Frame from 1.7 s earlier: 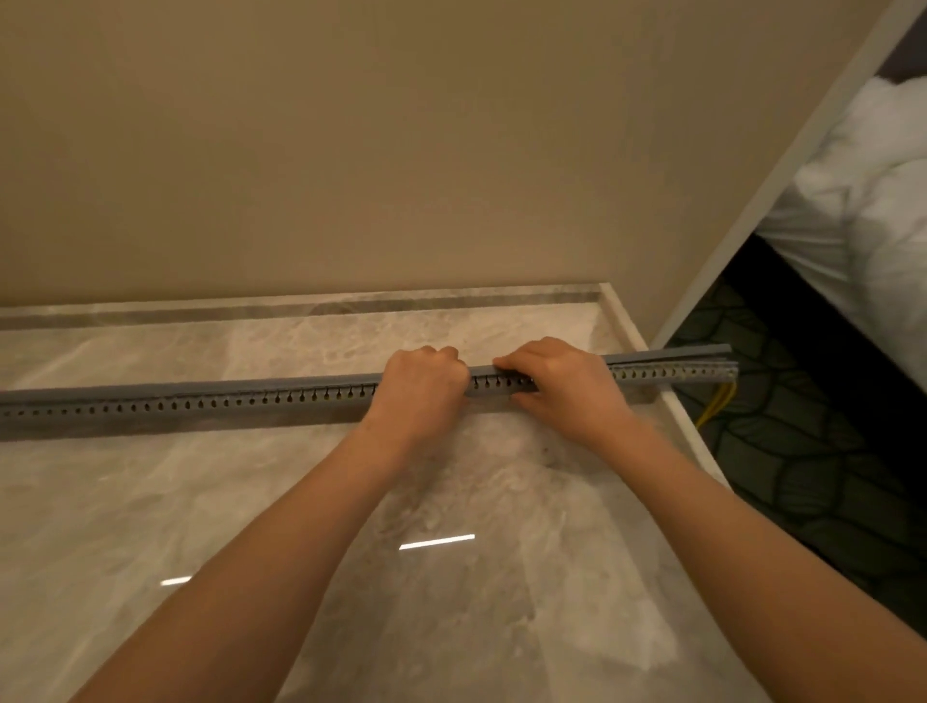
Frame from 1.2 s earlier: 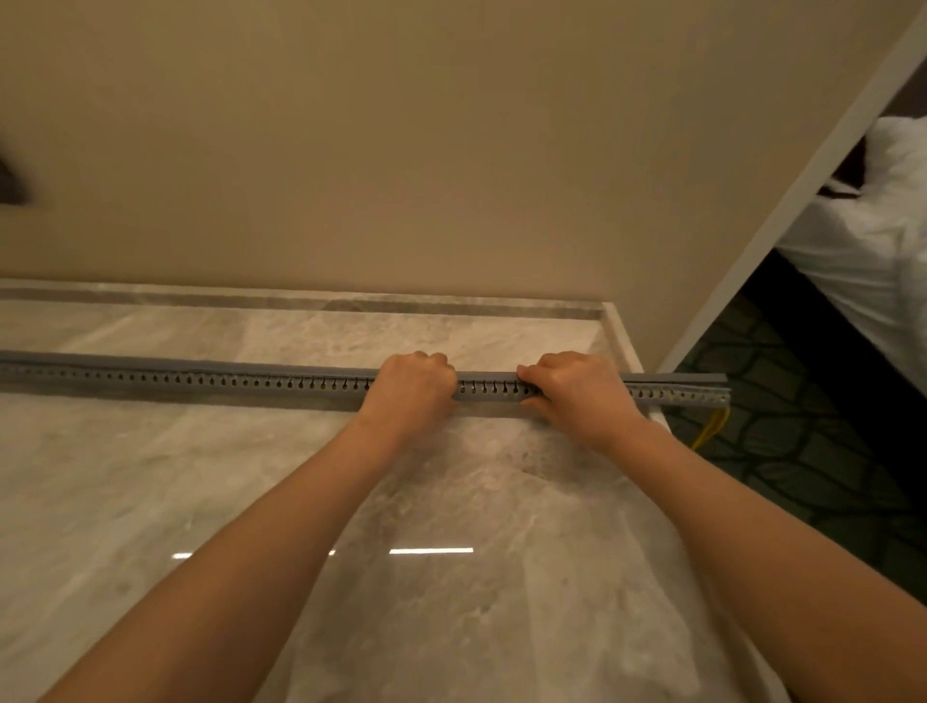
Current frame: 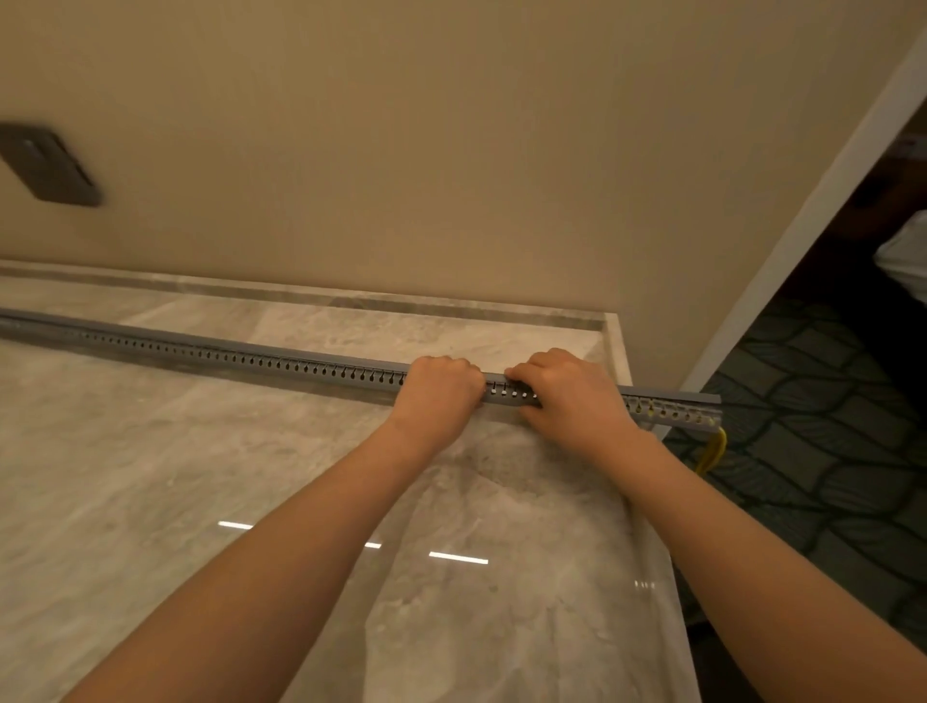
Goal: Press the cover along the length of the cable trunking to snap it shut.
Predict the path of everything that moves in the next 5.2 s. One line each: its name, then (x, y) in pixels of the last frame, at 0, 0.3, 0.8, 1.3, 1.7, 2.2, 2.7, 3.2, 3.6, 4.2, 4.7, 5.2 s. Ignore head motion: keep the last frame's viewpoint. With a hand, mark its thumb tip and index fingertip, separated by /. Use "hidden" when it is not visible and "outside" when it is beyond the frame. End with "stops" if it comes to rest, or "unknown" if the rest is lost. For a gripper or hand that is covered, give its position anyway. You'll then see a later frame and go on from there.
long grey slotted cable trunking with cover: (362, 373) (363, 376) (368, 375) (367, 376) (370, 374) (365, 369) (367, 368) (380, 366) (382, 369) (373, 367) (380, 369) (387, 374)
left hand: (472, 381)/(467, 378) (471, 384)/(465, 379) (482, 386)/(467, 379) (479, 391)/(471, 377) (505, 410)/(506, 400) (504, 390)/(503, 386) (505, 389)/(500, 385) (501, 387)/(497, 385) (502, 386)/(497, 387) (502, 385)/(497, 386) (508, 388)/(510, 423) (495, 413)/(504, 396)
right hand: (518, 395)/(505, 371) (524, 398)/(530, 375) (525, 402)/(527, 374) (519, 400)/(518, 375) (509, 404)/(515, 373) (515, 371)/(520, 381) (516, 372)/(521, 381) (514, 409)/(522, 380) (521, 400)/(526, 375) stops

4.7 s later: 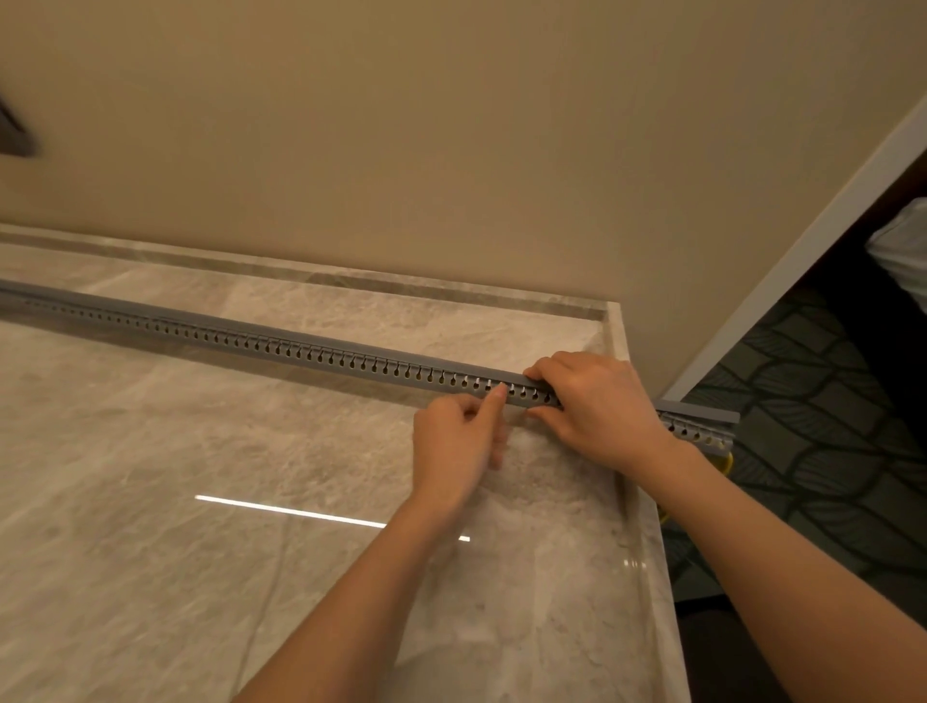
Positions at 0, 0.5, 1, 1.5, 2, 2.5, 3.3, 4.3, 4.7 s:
long grey slotted cable trunking with cover: (362, 361) (370, 366) (377, 368) (381, 368) (405, 368) (411, 369) (424, 371) (435, 367) (438, 369)
left hand: (503, 386)/(504, 423) (488, 411)/(499, 394) (516, 386)/(516, 366) (514, 386)/(518, 368) (566, 386)/(565, 376) (576, 394)/(565, 384) (580, 400)/(562, 380) (642, 405)/(630, 392) (646, 408)/(630, 392)
right hand: (522, 402)/(525, 371) (523, 400)/(525, 377) (581, 417)/(583, 387) (575, 410)/(579, 386) (578, 402)/(590, 391) (618, 426)/(616, 391) (637, 422)/(645, 393) (679, 445)/(677, 398) (689, 444)/(690, 403)

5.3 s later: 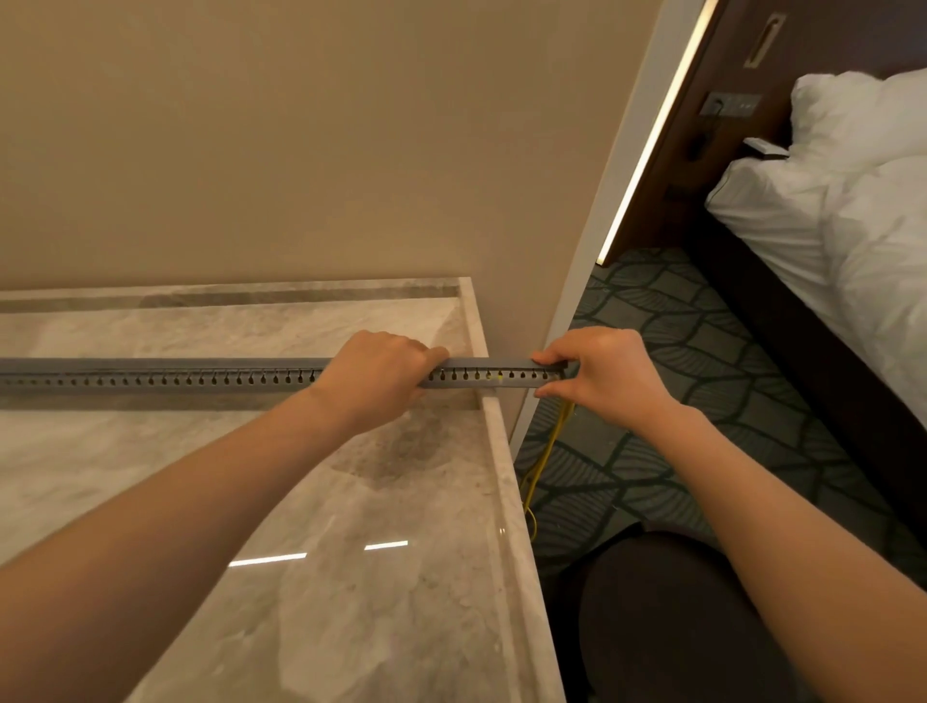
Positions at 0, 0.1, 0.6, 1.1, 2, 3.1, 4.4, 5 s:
long grey slotted cable trunking with cover: (282, 374) (281, 376) (264, 380) (271, 379) (289, 371) (291, 383) (290, 395) (284, 401)
left hand: (434, 368)/(447, 352) (433, 367)/(445, 353) (424, 370)/(442, 351) (471, 376)/(462, 353) (514, 371)/(511, 353) (509, 368)/(504, 366) (500, 422)/(497, 394) (461, 370)/(460, 383)
right hand: (537, 390)/(535, 358) (538, 393)/(537, 361) (542, 392)/(544, 375) (543, 383)/(545, 373) (533, 359)/(531, 355) (530, 355)/(529, 363) (508, 337)/(527, 394) (510, 375)/(526, 395)

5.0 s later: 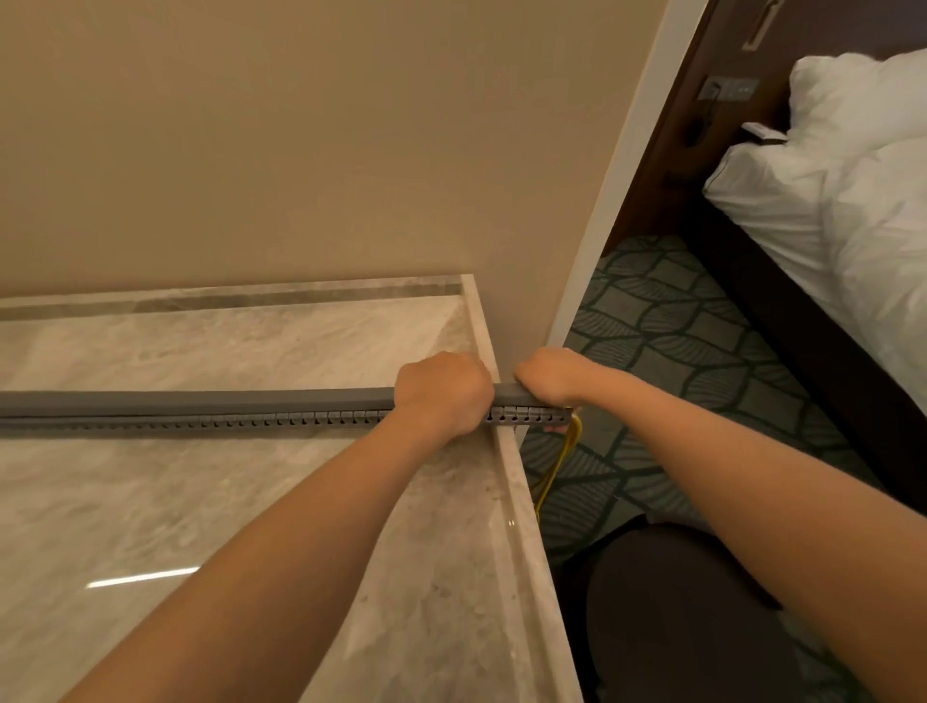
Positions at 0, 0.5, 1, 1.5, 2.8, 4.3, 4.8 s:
long grey slotted cable trunking with cover: (287, 407) (286, 411) (271, 410) (280, 410) (281, 410) (283, 404) (299, 423)
left hand: (467, 371)/(466, 384) (500, 351)/(463, 406) (481, 419)/(482, 405) (467, 417)/(499, 372) (484, 357)/(478, 377) (472, 368)/(472, 402) (479, 374)/(477, 381)
right hand: (516, 375)/(533, 395) (506, 426)/(502, 391) (519, 427)/(511, 393) (526, 419)/(506, 381) (507, 365)/(519, 395) (506, 380)/(512, 386) (500, 371)/(512, 400)

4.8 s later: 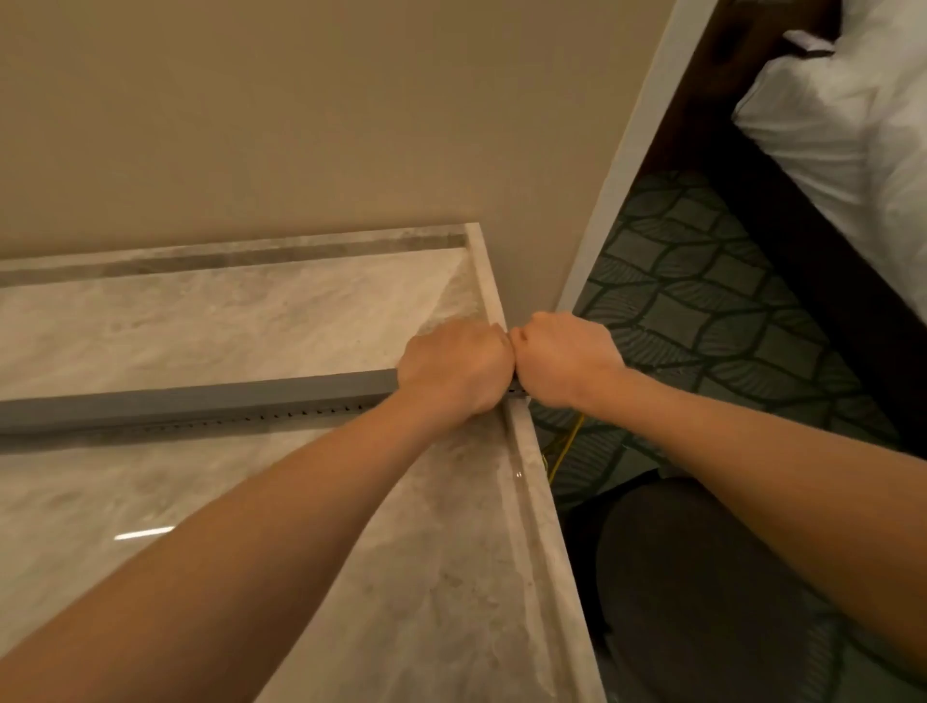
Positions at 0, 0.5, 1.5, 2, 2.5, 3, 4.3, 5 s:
long grey slotted cable trunking with cover: (290, 399) (295, 387) (112, 397) (204, 354) (213, 264) (204, 267) outside outside
left hand: (488, 340)/(486, 347) (490, 331)/(484, 346) (287, 393)/(314, 340) (184, 363)/(201, 331) (129, 288)/(141, 265) (184, 282)/(160, 246) outside outside
right hand: (511, 335)/(525, 368) (508, 332)/(522, 364) (342, 411)/(324, 356) (294, 361)/(278, 331) (298, 252)/(273, 233) (295, 259)/(272, 229) outside outside

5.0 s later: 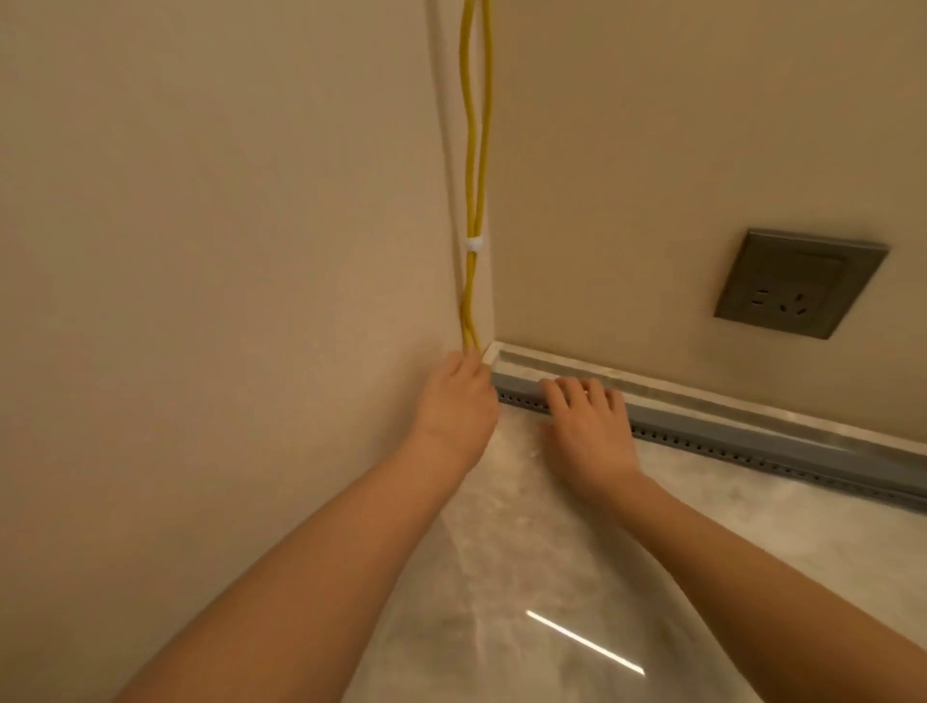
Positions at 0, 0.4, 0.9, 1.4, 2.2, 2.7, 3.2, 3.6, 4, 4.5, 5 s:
long grey slotted cable trunking with cover: (688, 431) (705, 435) (712, 403) (691, 394) (700, 395) (698, 392) (706, 397) (726, 403) (768, 414) (788, 409) (779, 410)
left hand: (480, 399)/(481, 374) (511, 342)/(511, 342) (512, 321)/(513, 326) (519, 334)/(511, 343) (517, 333)/(514, 328) (531, 370)/(485, 320) (559, 372)/(521, 324) (552, 363)/(532, 320) (556, 366)/(532, 321) (555, 373)/(534, 320) (621, 370)/(627, 395)
right hand: (550, 419)/(543, 381) (535, 417)/(550, 389) (559, 363)/(576, 346) (564, 350)/(561, 337) (558, 352)/(559, 341) (555, 351)/(559, 343) (559, 352)/(558, 342) (571, 374)/(556, 350) (657, 378)/(639, 401) (685, 373)/(666, 381) (684, 371)/(667, 380)

